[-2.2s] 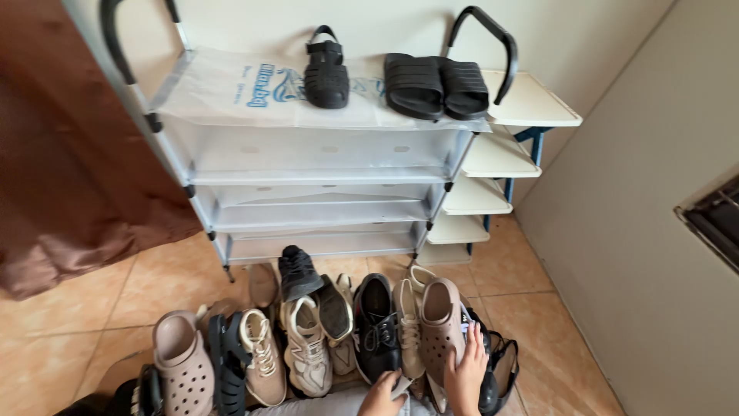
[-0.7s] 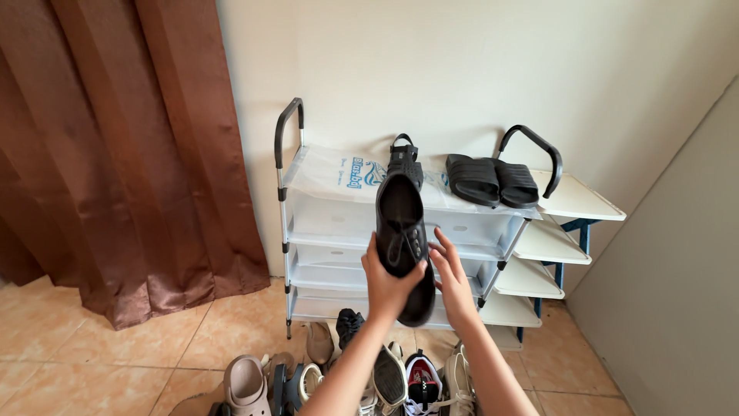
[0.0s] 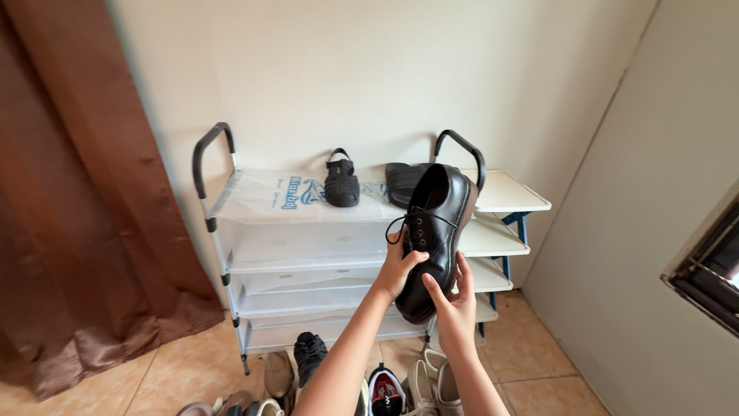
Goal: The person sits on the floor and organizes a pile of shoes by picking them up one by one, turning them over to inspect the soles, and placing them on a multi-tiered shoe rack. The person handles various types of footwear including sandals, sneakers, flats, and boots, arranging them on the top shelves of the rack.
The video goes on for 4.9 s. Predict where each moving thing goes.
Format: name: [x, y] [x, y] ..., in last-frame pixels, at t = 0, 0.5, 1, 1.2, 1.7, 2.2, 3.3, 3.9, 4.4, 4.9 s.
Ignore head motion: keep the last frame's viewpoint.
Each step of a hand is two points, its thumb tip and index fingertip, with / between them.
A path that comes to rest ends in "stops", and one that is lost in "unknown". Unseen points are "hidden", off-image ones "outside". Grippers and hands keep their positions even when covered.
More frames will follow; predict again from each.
black leather lace-up shoe: [434, 240] [458, 250] [381, 232] [344, 232] [263, 250] [328, 330] [393, 402] [395, 409] stops
left hand: [424, 255]/[418, 228] [458, 262]/[441, 235] [402, 241]/[351, 223] [365, 243]/[314, 226] [280, 259]/[220, 246] [346, 346]/[300, 327] outside/[388, 401] outside [306, 373]/[301, 381] [316, 367]/[315, 388]
right hand: [428, 278]/[457, 251] [459, 284]/[480, 262] [401, 258]/[399, 241] [367, 259]/[363, 242] [289, 275]/[288, 257] [350, 360]/[352, 342] outside/[413, 409] outside [346, 359]/[349, 367] [332, 362]/[334, 371]

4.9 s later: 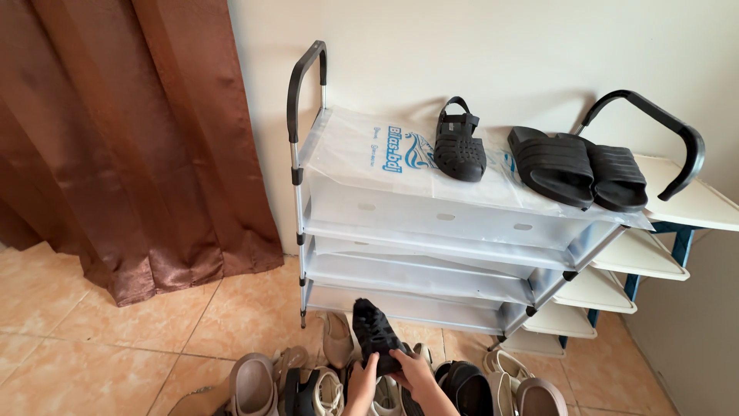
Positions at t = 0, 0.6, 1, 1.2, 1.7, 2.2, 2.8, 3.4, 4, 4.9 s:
black sneaker: [376, 335] [388, 347] [487, 324] [558, 312] [617, 300] [501, 274] [446, 297] [532, 394] [509, 401] [503, 410]
left hand: [375, 348]/[369, 366] [392, 381]/[363, 363] [484, 375]/[442, 333] [558, 375]/[500, 322] [620, 374]/[550, 313] [508, 358]/[449, 302] [455, 386]/[404, 331] outside outside/[466, 397] [318, 385]/[303, 373]
right hand: [394, 349]/[393, 357] [416, 383]/[408, 370] [507, 369]/[493, 351] [574, 369]/[557, 351] [632, 373]/[613, 354] [534, 351]/[510, 325] [483, 378]/[464, 345] outside outside/[521, 392] [340, 403]/[354, 371]

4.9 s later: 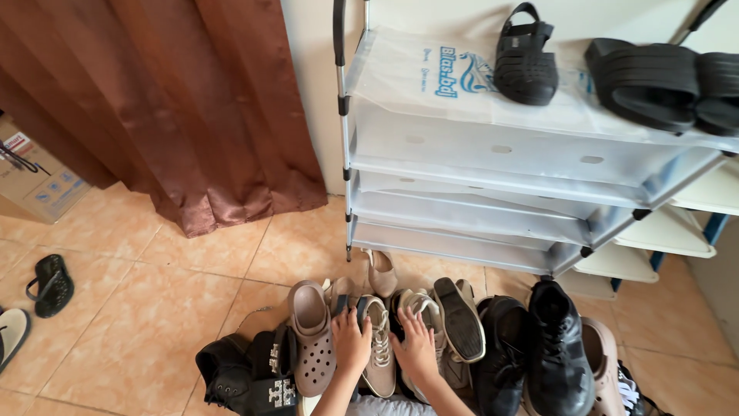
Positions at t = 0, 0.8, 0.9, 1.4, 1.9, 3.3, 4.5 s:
black fisherman sandal: [350, 324] [340, 337] [348, 325] [477, 275] [669, 276] [660, 266] [604, 155]
left hand: [368, 319]/[353, 308] [346, 312]/[336, 304] [347, 300]/[337, 292] [449, 234]/[437, 209] [624, 314]/[616, 266] [555, 282]/[594, 252] [583, 187]/[554, 151]
right hand: [390, 335]/[401, 309] [383, 358]/[387, 332] [383, 358]/[387, 331] [514, 323]/[498, 296] [680, 368]/[691, 319] outside [610, 217]/[611, 193]

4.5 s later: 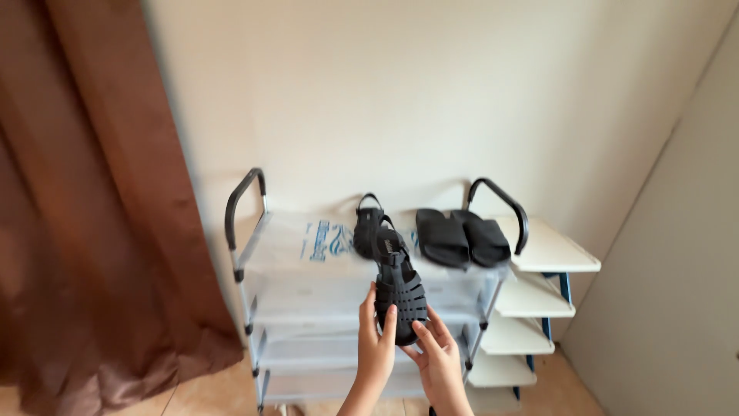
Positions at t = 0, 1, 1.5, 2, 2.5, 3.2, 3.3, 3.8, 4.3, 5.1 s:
black fisherman sandal: [398, 283] [402, 230] [402, 227] [403, 221] [404, 219] stops
left hand: [391, 306]/[375, 283] [382, 247]/[359, 229] [385, 256]/[363, 234] [389, 261]/[366, 238] [387, 260]/[366, 242] [384, 333]/[373, 304] [379, 385]/[368, 354] outside outside outside
right hand: [419, 323]/[424, 304] [414, 246]/[425, 246] [408, 245]/[420, 249] [394, 249]/[413, 232] [396, 251]/[404, 232] [379, 353]/[389, 323] [379, 393]/[388, 361] outside outside outside

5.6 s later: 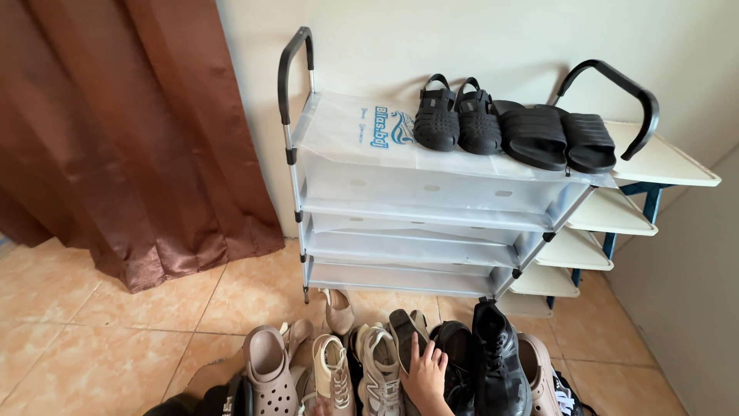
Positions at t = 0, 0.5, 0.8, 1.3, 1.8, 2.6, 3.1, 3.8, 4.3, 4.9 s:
cream mary jane flat: [408, 339] [430, 312] [483, 321] [553, 359] [541, 353] [454, 342] [454, 343] [408, 354] [405, 343] [405, 343]
left hand: [339, 403]/[319, 388] [372, 379]/[359, 364] [429, 355]/[422, 329] outside/[517, 391] outside/[494, 362] [402, 348]/[429, 323] [383, 349]/[420, 317] [297, 380]/[318, 376] [308, 370]/[326, 370] [317, 378]/[311, 370]
right hand: [399, 367]/[419, 331] [449, 335]/[432, 327] [515, 361]/[466, 333] [571, 406]/[513, 372] outside/[520, 370] outside/[515, 397] [507, 408]/[484, 359] [429, 362]/[403, 360] [392, 388]/[376, 390] [328, 392]/[332, 366]

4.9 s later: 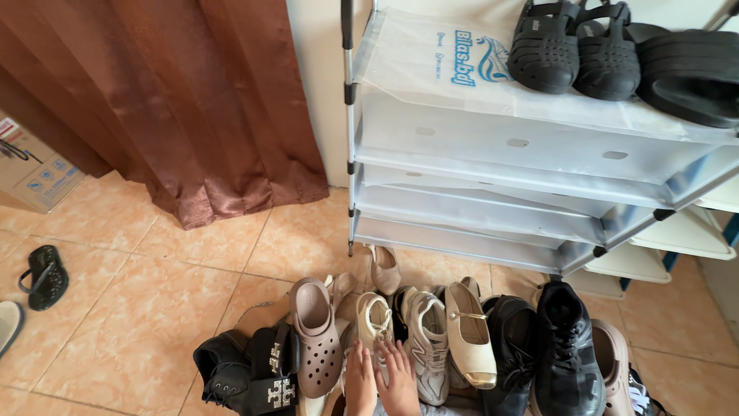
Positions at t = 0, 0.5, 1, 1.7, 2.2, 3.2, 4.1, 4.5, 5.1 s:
black slingback flat: outside outside outside outside outside [626, 343] [423, 353] [481, 310] [535, 307]
left hand: [366, 350]/[359, 338] [403, 354]/[389, 334] [525, 379]/[509, 345] outside outside [620, 380]/[576, 332] [417, 350]/[414, 337] [491, 331]/[467, 290] [510, 305]/[535, 279]
right hand: [377, 366]/[382, 340] [430, 368]/[439, 332] [571, 415]/[600, 385] outside outside [679, 358]/[672, 344] [452, 356]/[454, 342] [523, 339]/[499, 313] outside

